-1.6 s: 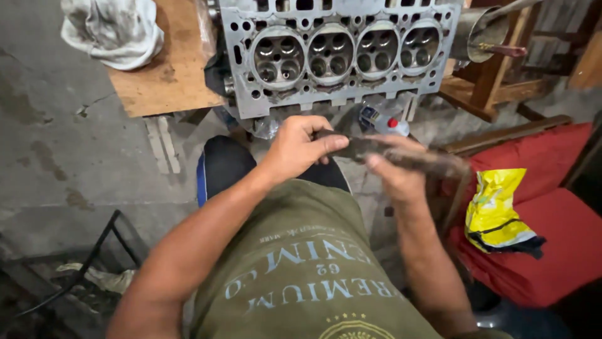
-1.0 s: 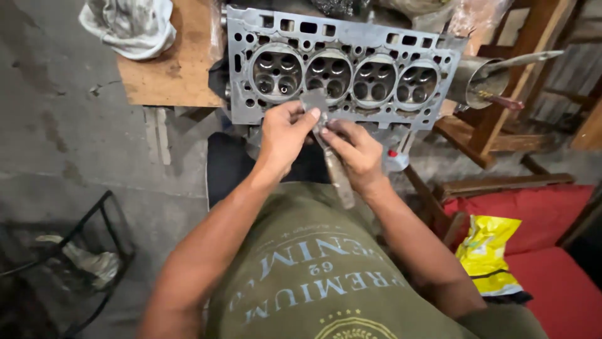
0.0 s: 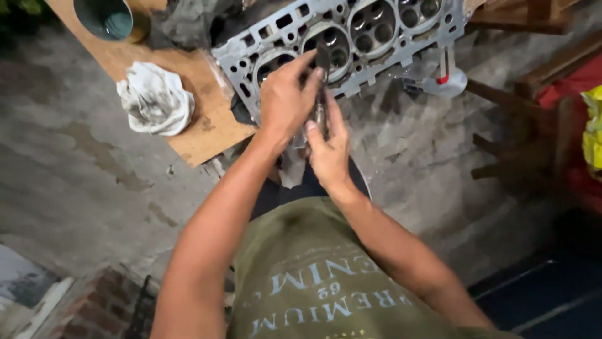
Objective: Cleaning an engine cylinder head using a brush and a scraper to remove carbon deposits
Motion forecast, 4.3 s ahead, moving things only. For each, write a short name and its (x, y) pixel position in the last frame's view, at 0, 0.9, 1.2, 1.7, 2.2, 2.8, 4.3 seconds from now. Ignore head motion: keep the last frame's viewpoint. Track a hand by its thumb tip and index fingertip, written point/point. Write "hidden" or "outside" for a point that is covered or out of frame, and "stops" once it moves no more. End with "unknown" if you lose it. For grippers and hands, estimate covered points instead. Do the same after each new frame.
metal scraper with wooden handle: (321, 99) (316, 86) (312, 97) (314, 96) (313, 95) (326, 95) (350, 100)
left hand: (317, 76)/(313, 55) (312, 80)/(314, 59) (311, 81)/(311, 58) (315, 83)/(315, 59) (310, 82)/(312, 60) (314, 85)/(312, 61) (340, 112)/(341, 69)
right hand: (308, 125)/(324, 94) (305, 111)/(318, 89) (306, 112)/(317, 82) (307, 111)/(318, 81) (309, 113)/(318, 83) (325, 117)/(332, 83) (347, 112)/(351, 86)

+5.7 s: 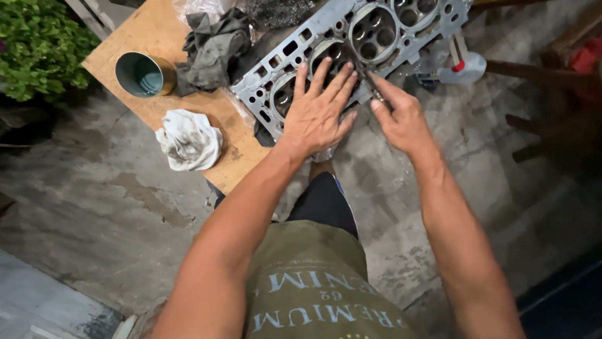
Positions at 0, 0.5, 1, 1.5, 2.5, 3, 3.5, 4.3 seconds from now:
metal scraper with wooden handle: (372, 85) (353, 94) (348, 90) (340, 84) (409, 77) (390, 69) (380, 70) (374, 70)
left hand: (360, 115)/(357, 73) (347, 104)/(340, 87) (343, 102)/(335, 94) (341, 100)/(331, 97) (355, 101)/(349, 71) (360, 104)/(354, 70) stops
right hand: (376, 102)/(371, 77) (358, 118)/(352, 95) (353, 119)/(350, 90) (346, 114)/(350, 82) (425, 89)/(414, 74) (405, 82)/(392, 68) (396, 89)/(386, 69) (386, 92)/(380, 76)

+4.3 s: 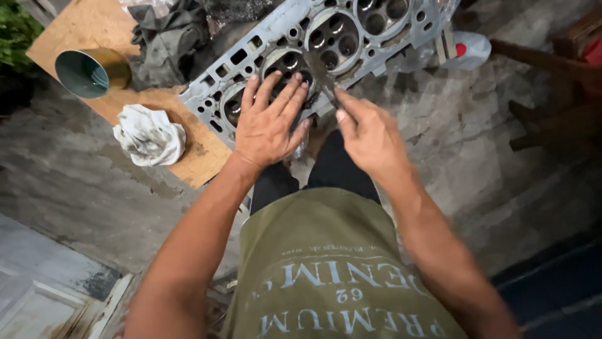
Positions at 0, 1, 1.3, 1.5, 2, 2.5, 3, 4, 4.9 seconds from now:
metal scraper with wooden handle: (328, 89) (336, 90) (342, 96) (338, 89) (365, 72) (366, 71) (367, 67) (371, 71) (358, 71)
left hand: (311, 122)/(308, 86) (314, 120)/(311, 84) (307, 116)/(307, 83) (303, 113)/(304, 82) stops
right hand: (339, 115)/(335, 95) (352, 113)/(342, 91) (345, 111)/(337, 91) (350, 115)/(345, 92) (373, 94)/(369, 77) (372, 90)/(368, 72) (377, 86)/(370, 66) (378, 80)/(374, 64) (366, 84)/(363, 66)

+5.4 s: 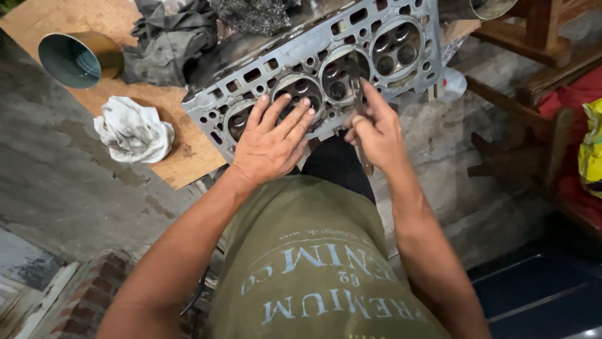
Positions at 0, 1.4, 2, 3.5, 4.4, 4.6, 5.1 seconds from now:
metal scraper with wooden handle: (359, 111) (353, 94) (359, 96) (392, 83) (382, 100) (377, 102) (366, 106)
right hand: (358, 115)/(361, 80) (352, 95)/(352, 70) (351, 95)/(343, 76) (349, 76)/(346, 88) (341, 84)/(348, 80) (338, 84)/(348, 72) (333, 85)/(343, 79)

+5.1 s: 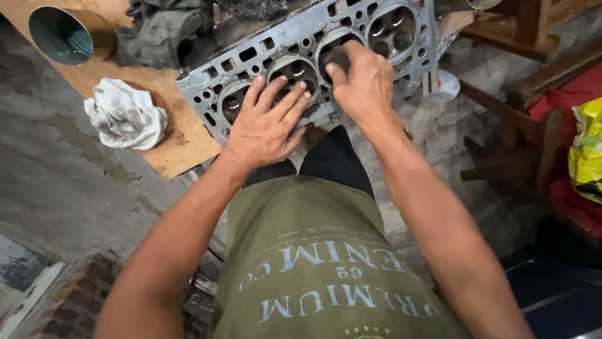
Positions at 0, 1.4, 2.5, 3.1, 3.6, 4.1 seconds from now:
metal scraper with wooden handle: (362, 89) (357, 92) (434, 64) (400, 62) (402, 60) (411, 42)
left hand: (307, 128)/(308, 94) (304, 129)/(307, 95) (313, 127)/(311, 96) (333, 115)/(329, 86) (327, 116)/(325, 86) (326, 114)/(323, 83)
right hand: (329, 67)/(339, 62) (328, 67)/(340, 66) (417, 46)/(423, 40) (381, 45)/(401, 59) (381, 49)/(393, 52) (402, 35)/(401, 31)

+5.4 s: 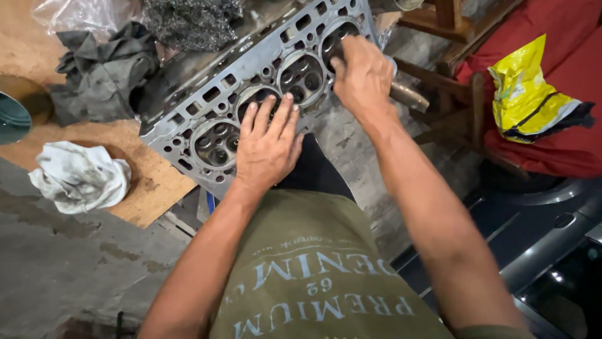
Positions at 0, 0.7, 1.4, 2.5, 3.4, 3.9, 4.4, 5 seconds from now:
metal scraper with wooden handle: (376, 79) (379, 80) (367, 87) (369, 83) (415, 54) (390, 53) (390, 68) (378, 54)
right hand: (335, 61)/(347, 65) (344, 53)/(351, 52) (334, 61)/(345, 63) (335, 61)/(346, 62) (388, 41)/(380, 48) (369, 44)/(386, 47) (355, 35)/(368, 39) (352, 40)/(365, 42)

